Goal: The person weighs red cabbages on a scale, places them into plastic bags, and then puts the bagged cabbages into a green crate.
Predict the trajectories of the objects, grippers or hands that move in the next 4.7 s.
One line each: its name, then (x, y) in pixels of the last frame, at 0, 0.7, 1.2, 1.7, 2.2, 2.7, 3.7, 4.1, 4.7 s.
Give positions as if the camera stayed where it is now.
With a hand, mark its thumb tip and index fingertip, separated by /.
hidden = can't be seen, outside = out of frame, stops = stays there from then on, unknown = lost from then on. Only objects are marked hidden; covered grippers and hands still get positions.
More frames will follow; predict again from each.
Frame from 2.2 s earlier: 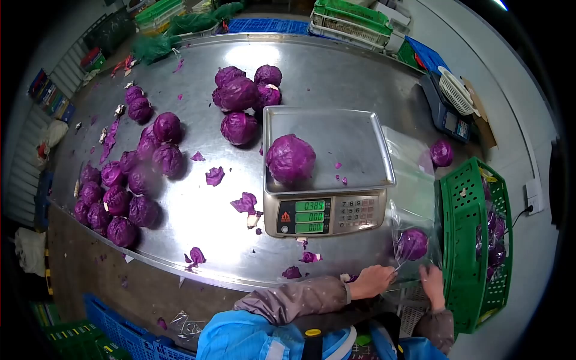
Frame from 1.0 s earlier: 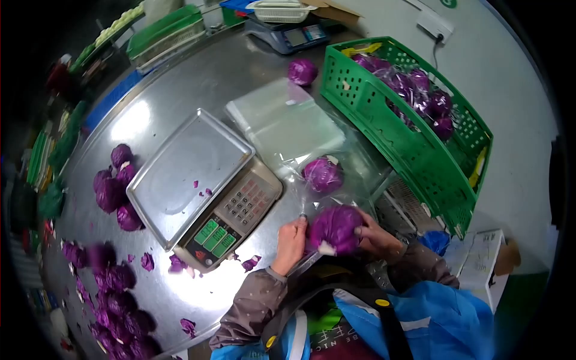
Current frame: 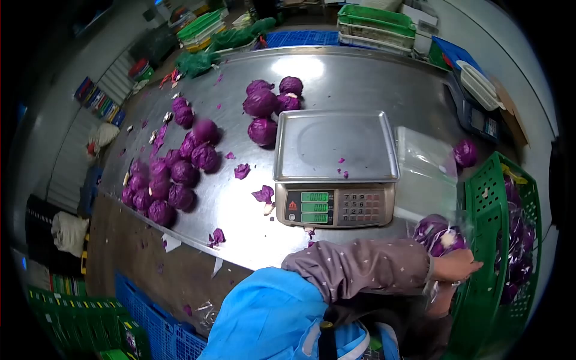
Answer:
large red cabbage: (446, 243) (418, 248) (393, 245) (393, 245) (393, 245) (393, 245) (416, 241) (526, 246) (520, 234)
small red cabbage: (432, 230) (439, 234) (415, 222) (415, 222) (415, 222) (415, 222) (449, 213) (534, 274) (522, 271)
clear plastic bag: (439, 247) (416, 252) (392, 256) (402, 254) (398, 250) (400, 241) (419, 225) (522, 248) (514, 251)
left hand: (480, 264)/(460, 276) (391, 281)/(375, 286) (361, 278)/(361, 289) (355, 278)/(356, 287) (341, 264)/(354, 241) (364, 231)/(367, 245) (411, 246)/(398, 210) (538, 229)/(532, 235) (524, 262)/(520, 249)
right hand: (444, 274)/(446, 265) (417, 248)/(434, 244) (390, 277)/(402, 264) (351, 297)/(358, 292) (413, 333)/(421, 318) (428, 255)/(425, 262) (451, 204)/(449, 202) (538, 267)/(528, 264) (513, 292)/(506, 297)

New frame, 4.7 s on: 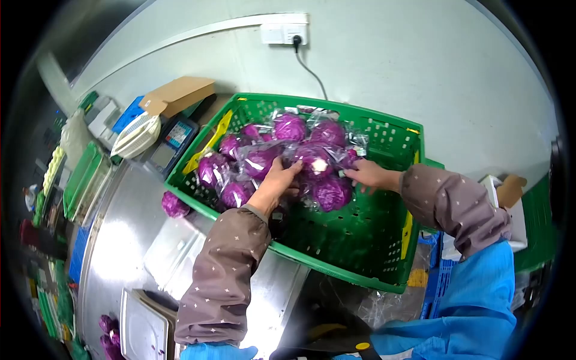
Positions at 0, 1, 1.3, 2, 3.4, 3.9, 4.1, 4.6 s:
small red cabbage: (314, 162) hidden hidden hidden (298, 180) stops
dark red cabbage with white stem: hidden outside outside (144, 340) (138, 345) (137, 344) (147, 338) (205, 313)
right hand: (343, 172)/(350, 176) (167, 355)/(167, 353) outside (134, 340)/(135, 327) (141, 348)/(131, 321) (142, 351)/(128, 326) (152, 347)/(141, 319) (211, 330)/(199, 291)

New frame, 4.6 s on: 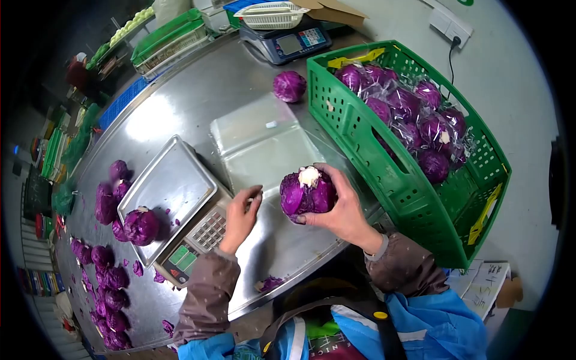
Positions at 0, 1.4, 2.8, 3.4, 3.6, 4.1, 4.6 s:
dark red cabbage with white stem: (308, 194) (292, 229) (278, 245) (283, 245) (283, 246) (290, 249) (281, 255)
clear plastic bag: (270, 166) (273, 174) (240, 219) (245, 216) (246, 217) (255, 220) (257, 210)
left hand: (259, 198)/(257, 187) (279, 211)/(280, 204) (275, 262)/(263, 253) (273, 257)/(267, 253) (274, 261)/(269, 256) (253, 305)/(249, 298) (269, 237)/(267, 230)
right hand: (300, 219)/(317, 168) (294, 230)/(308, 198) (275, 261)/(284, 228) (281, 262)/(286, 231) (281, 262)/(287, 233) (284, 264)/(300, 229) (278, 262)/(288, 231)

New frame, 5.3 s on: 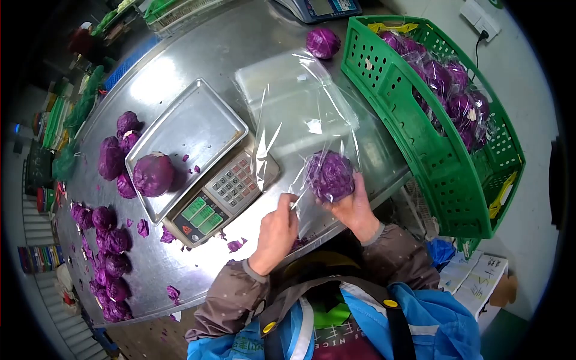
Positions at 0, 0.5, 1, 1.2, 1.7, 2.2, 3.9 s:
dark red cabbage with white stem: (329, 176) (324, 176) (316, 171) (317, 158) (317, 153) (303, 166) (303, 166)
wrinkled red cabbage: (153, 175) (153, 175) (153, 175) (153, 175) (153, 175) (153, 175) (323, 162)
clear plastic bag: (304, 144) (325, 152) (312, 162) (318, 171) (322, 165) (302, 177) (324, 172)
left hand: (291, 211)/(292, 197) (306, 208)/(305, 192) (287, 219)/(284, 221) (291, 221)/(290, 228) (328, 237)/(323, 237) (308, 233)/(309, 231) (336, 233)/(334, 233)
right hand: (354, 169)/(326, 169) (336, 174)/(343, 160) (337, 168)/(327, 157) (320, 168)/(334, 142) (329, 153)/(343, 133) (217, 249)/(194, 199) (316, 178)/(338, 155)

